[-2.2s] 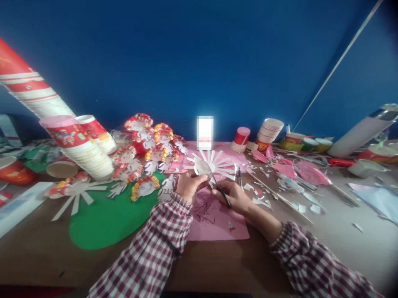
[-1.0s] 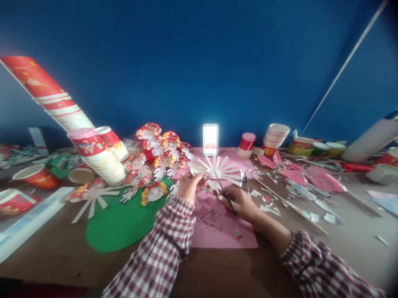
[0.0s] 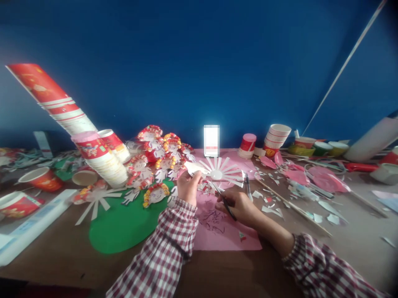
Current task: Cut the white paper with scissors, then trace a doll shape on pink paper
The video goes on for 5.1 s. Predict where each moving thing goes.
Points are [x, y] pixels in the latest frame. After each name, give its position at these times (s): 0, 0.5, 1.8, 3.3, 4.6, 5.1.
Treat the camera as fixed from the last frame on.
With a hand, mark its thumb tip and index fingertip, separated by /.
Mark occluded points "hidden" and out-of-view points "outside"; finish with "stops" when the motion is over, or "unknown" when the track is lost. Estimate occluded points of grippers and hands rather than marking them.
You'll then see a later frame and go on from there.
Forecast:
black-handled scissors: [223, 199] [223, 200] [225, 198] [240, 196] outside [299, 241]
white paper doll cutout: [194, 169] [194, 169] [198, 170] [210, 216] [209, 220] [209, 220]
left hand: [202, 171]/[200, 174] [202, 170]/[199, 173] [205, 173]/[204, 175] [210, 212]/[207, 202] outside outside
right hand: [217, 206]/[220, 205] [217, 208]/[219, 204] [218, 204]/[220, 204] [229, 196]/[235, 189] outside [291, 237]/[284, 221]

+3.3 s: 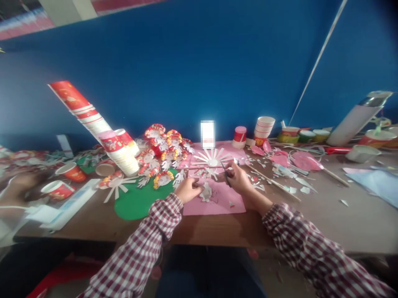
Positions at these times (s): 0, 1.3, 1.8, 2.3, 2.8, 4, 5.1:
black-handled scissors: [227, 173] [200, 266] [268, 200] [255, 182] [255, 185] [260, 185] [260, 185]
left hand: [205, 188]/[203, 181] [207, 269]/[210, 258] [188, 282]/[193, 264] [190, 283]/[194, 268] [187, 277]/[192, 267] [182, 276]/[188, 268] [203, 245]/[208, 242]
right hand: [220, 176]/[225, 170] outside/[215, 278] [266, 201]/[263, 191] [258, 182]/[261, 176] [254, 182]/[257, 177] [224, 174]/[223, 172] [225, 185]/[225, 179]

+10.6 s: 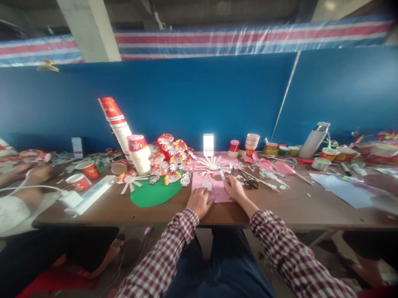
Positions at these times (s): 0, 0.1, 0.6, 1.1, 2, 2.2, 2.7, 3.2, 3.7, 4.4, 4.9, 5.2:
white paper doll cutout: [207, 186] [207, 186] [207, 186] [206, 187] [211, 182] [209, 181] [210, 181] [206, 178] [210, 180] [212, 182] [212, 185] [213, 186]
white marker with purple tip: [223, 175] [223, 176] [223, 176] [222, 177] [226, 164] [224, 161] [223, 168] [224, 171] [224, 171] [223, 174] [224, 175] [224, 177]
left hand: [214, 198]/[212, 191] [215, 198]/[212, 192] [216, 199]/[212, 192] [216, 200]/[212, 192] [218, 194]/[213, 189] [219, 193]/[214, 189] [221, 190]/[213, 190] [218, 189]/[215, 187] [217, 190]/[215, 187] [218, 193]/[215, 188] [220, 197]/[218, 193] [221, 199]/[218, 193]
right hand: [225, 181]/[224, 179] [225, 181]/[224, 179] [225, 181]/[224, 179] [224, 181]/[224, 179] [227, 170]/[228, 166] [226, 169]/[223, 167] [220, 175]/[219, 170] [224, 170]/[225, 174] [222, 169]/[224, 172] [220, 173]/[219, 175] [218, 176]/[220, 177] [217, 177]/[216, 179]

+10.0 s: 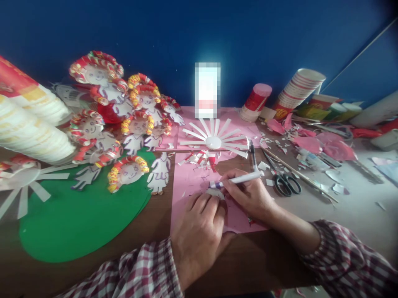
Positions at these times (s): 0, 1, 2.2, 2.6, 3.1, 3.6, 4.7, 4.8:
left hand: [236, 234]/[226, 208] [234, 239]/[226, 208] [237, 240]/[226, 207] [237, 239]/[226, 207] [237, 239]/[226, 207] [236, 239]/[226, 208] [241, 251]/[226, 210] [241, 252]/[226, 210]

